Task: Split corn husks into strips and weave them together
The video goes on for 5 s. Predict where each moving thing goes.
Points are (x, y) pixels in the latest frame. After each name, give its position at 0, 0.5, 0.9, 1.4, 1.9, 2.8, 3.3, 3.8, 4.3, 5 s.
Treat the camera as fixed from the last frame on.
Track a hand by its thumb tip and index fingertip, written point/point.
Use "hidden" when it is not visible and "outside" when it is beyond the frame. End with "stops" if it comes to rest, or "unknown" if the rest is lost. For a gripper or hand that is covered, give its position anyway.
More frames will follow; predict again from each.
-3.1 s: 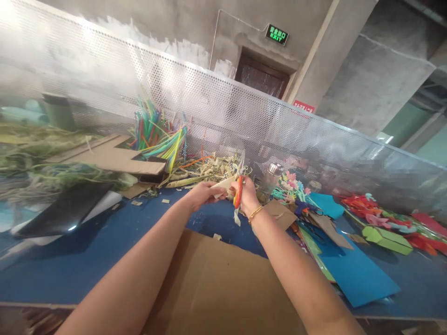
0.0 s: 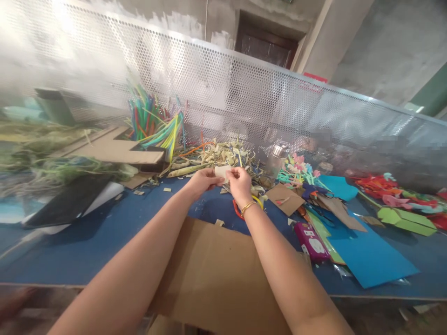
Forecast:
flat pale corn husk piece: (222, 173) (132, 140) (121, 135) (135, 137) (149, 139) (224, 201) stops
large brown cardboard sheet: (223, 274) (223, 274) (223, 274) (195, 275) (224, 258) (223, 252) stops
pile of corn husk scraps: (228, 158) (228, 158) (228, 158) (228, 158) (228, 158) (228, 158) (221, 154) (217, 155) (214, 164) (217, 162)
small corn husk offcut: hidden (177, 207) (194, 189) (199, 186) stops
left hand: (226, 180)/(222, 178) (153, 138)/(153, 141) (152, 134)/(142, 136) unknown
right hand: (227, 170)/(229, 172) (194, 206)/(188, 198) (198, 195)/(188, 186) (220, 260)/(216, 261) (210, 224)/(202, 224) (254, 169)/(248, 173) (215, 164)/(208, 165) (213, 171)/(207, 175) (216, 152)/(214, 150) (238, 179)/(236, 174)

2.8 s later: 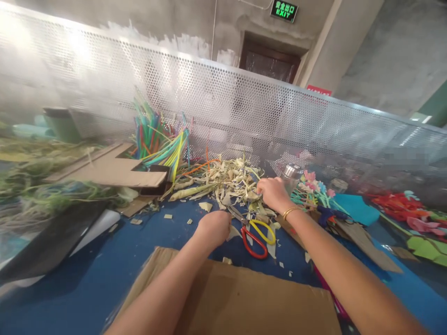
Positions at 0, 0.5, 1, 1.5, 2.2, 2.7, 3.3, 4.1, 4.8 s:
flat pale corn husk piece: (233, 233) (233, 234) (233, 235) (232, 236) (231, 236) (232, 235) (233, 232) (221, 215) (211, 202)
pile of corn husk scraps: (232, 181) (231, 180) (227, 179) (223, 187) (226, 184) (223, 183) (232, 192) stops
left hand: (223, 228)/(228, 231) (222, 231)/(226, 231) (222, 233)/(228, 231) (223, 235)/(227, 230) (221, 233)/(227, 233) (221, 232)/(226, 232) (226, 229)/(229, 230) (208, 212)/(208, 216) (202, 200)/(204, 200)
right hand: (266, 193)/(258, 197) (223, 188)/(214, 188) (220, 194)/(213, 198) (223, 172)/(221, 169) (248, 204)/(245, 197) (240, 174)/(236, 162) (258, 196)/(254, 198) (280, 206)/(277, 207) outside/(211, 318)

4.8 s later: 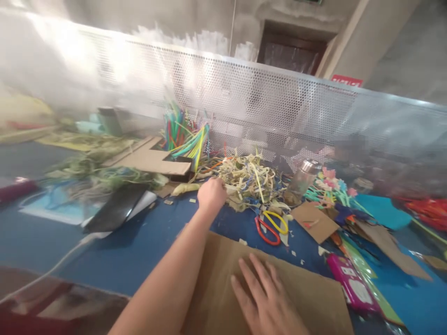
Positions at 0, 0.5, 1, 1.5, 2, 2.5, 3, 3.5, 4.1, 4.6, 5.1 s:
flat pale corn husk piece: (229, 190) (263, 170) (254, 158) (245, 240) (240, 246) (240, 244) (239, 243) (239, 245) (241, 248) (240, 245) (239, 244)
large brown cardboard sheet: (255, 290) (270, 291) (243, 215) (244, 282) (240, 271) stops
pile of corn husk scraps: (248, 180) (248, 180) (248, 180) (248, 180) (248, 180) (243, 178) (244, 175) (241, 179) (238, 176) (237, 180) (231, 176)
long rolled corn husk: (185, 188) (185, 188) (185, 188) (185, 188) (183, 188) (218, 176) (222, 197) (217, 195) stops
left hand: (221, 188)/(223, 188) (253, 170)/(251, 167) (247, 157)/(239, 158) (231, 241)/(240, 241) (222, 248)/(233, 245) (222, 245)/(234, 242) (219, 245)/(234, 243) (221, 243)/(235, 242) (223, 245)/(235, 246) (222, 242)/(234, 241) (223, 237)/(235, 239)
right hand: (244, 302)/(229, 280) (264, 305)/(245, 281) (297, 264)/(275, 240) (245, 325)/(245, 290) (198, 190)/(199, 181) (231, 176)/(237, 182) (232, 186)/(241, 192) (223, 170)/(224, 160) (243, 182)/(242, 183) (249, 176)/(249, 171) (215, 161)/(226, 148)

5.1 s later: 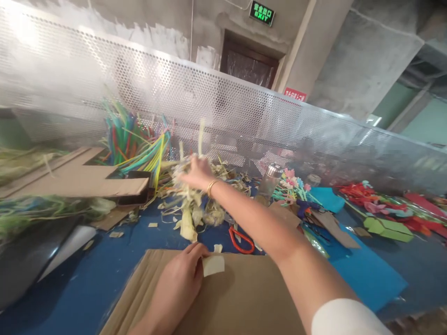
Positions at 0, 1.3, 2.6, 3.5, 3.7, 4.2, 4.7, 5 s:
flat pale corn husk piece: (213, 265) (214, 262) (214, 266) (214, 267) (211, 261) (209, 246) (206, 246) (204, 251)
pile of corn husk scraps: (199, 191) (189, 196) (208, 182) (209, 185) (201, 186) (211, 189) stops
left hand: (194, 264)/(208, 261) (197, 259)/(211, 258) (193, 269)/(210, 262) (194, 268)/(208, 265) (190, 272)/(206, 260) (202, 257)/(201, 270) (202, 246)/(202, 249) (195, 241)/(196, 246)
right hand: (178, 176)/(191, 160) (214, 182)/(221, 174) (195, 214)/(177, 208) (224, 171)/(223, 161) (204, 199)/(202, 193) (211, 233)/(213, 243) (206, 247)/(205, 250) (213, 253)/(202, 241)

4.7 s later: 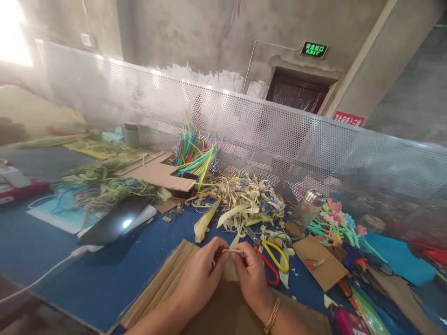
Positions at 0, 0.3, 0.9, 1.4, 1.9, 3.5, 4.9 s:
flat pale corn husk piece: (231, 254) (229, 259) (230, 245) (233, 245) (231, 245) (238, 274) (239, 277)
pile of corn husk scraps: (244, 202) (244, 202) (244, 202) (244, 202) (244, 202) (243, 202) (233, 202)
left hand: (228, 253)/(228, 256) (223, 246)/(222, 251) (225, 240)/(226, 235) (233, 251)/(228, 262) (230, 252)/(227, 250) (226, 273)/(231, 283) (229, 272)/(233, 285)
right hand: (231, 255)/(230, 259) (237, 265)/(229, 248) (234, 255)/(232, 259) (235, 254)/(238, 262) (233, 257)/(234, 261) (252, 185)/(253, 182) (231, 195)/(237, 198)

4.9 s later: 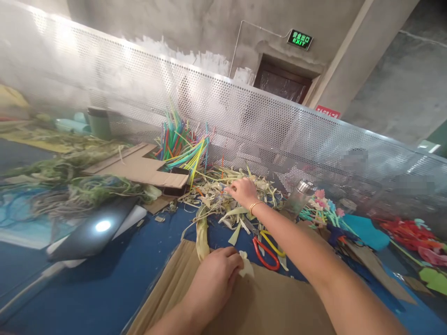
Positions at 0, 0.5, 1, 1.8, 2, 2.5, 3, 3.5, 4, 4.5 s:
pile of corn husk scraps: (230, 195) (230, 195) (232, 193) (234, 197) (238, 191) (236, 196) (234, 194) (234, 199) (234, 201) (237, 198)
long rolled corn husk: (202, 235) (202, 235) (202, 235) (202, 235) (202, 240) (211, 203) stops
orange pipe cleaner: hidden hidden hidden (209, 193) (209, 193) (209, 193) (215, 226) (227, 225) (227, 225) (245, 163)
right hand: (228, 189)/(233, 191) (248, 178)/(246, 183) (231, 211)/(224, 207) (239, 188)/(234, 190) (216, 223)/(205, 223) (233, 193)/(238, 184) (243, 232)/(236, 224) (244, 184)/(243, 186) (236, 191)/(232, 184) (242, 177)/(239, 174)

